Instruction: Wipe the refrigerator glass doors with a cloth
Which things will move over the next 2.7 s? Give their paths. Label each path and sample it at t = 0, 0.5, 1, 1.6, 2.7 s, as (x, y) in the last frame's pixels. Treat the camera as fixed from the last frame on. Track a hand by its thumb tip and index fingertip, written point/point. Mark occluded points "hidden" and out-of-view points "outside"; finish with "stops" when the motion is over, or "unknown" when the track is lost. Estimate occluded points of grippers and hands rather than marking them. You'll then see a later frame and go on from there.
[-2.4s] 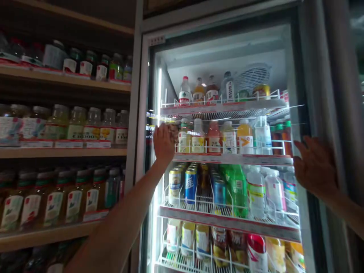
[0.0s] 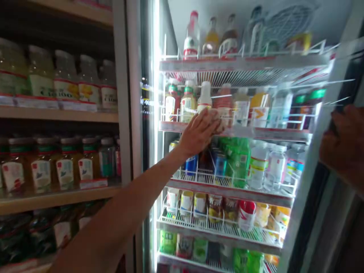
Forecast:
crumpled whitish cloth: (213, 120) (219, 117) (216, 110) (168, 93) (203, 104)
left hand: (207, 127)/(213, 115) (213, 124)/(218, 109) (210, 119)/(215, 105) (179, 106)/(179, 91) (203, 114)/(205, 96)
right hand: (328, 128)/(335, 110) (323, 131)/(331, 111) (324, 132)/(330, 112) (325, 132)/(329, 113) (286, 127)/(291, 107)

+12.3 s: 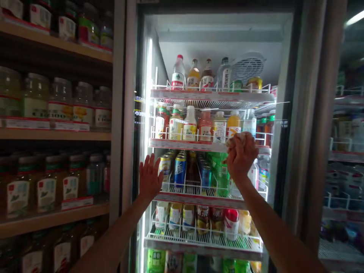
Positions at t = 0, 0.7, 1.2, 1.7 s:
crumpled whitish cloth: (238, 141) (154, 162) (159, 180) (186, 188)
left hand: (162, 171)/(160, 157) (141, 171)/(140, 158) (143, 174)/(141, 162) (163, 176)/(164, 164)
right hand: (229, 149)/(229, 137) (155, 174)/(147, 167) (159, 189)/(153, 182) (185, 195)/(179, 187)

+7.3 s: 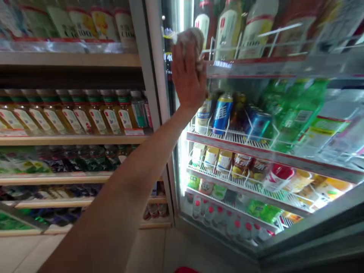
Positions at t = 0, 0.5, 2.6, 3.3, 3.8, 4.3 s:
crumpled whitish cloth: (191, 42) (204, 44) (201, 88) (245, 83) (283, 86) (278, 56)
left hand: (204, 69)/(196, 46) (216, 73)/(215, 39) (197, 102)/(204, 88) (230, 97)/(242, 79) (247, 96)/(279, 71) (256, 79)/(284, 45)

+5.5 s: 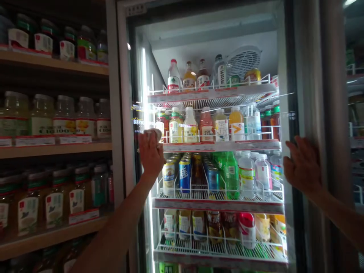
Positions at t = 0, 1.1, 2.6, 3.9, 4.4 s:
crumpled whitish cloth: (152, 136) (183, 149) (215, 155) (165, 153) (163, 169)
left hand: (164, 147)/(159, 132) (184, 157)/(185, 143) (213, 166)/(218, 153) (178, 163)/(176, 149) (174, 180)/(174, 167)
right hand: (282, 158)/(287, 142) (285, 159)/(288, 143) (284, 159)/(288, 143) (284, 159)/(287, 143) (271, 158)/(275, 142)

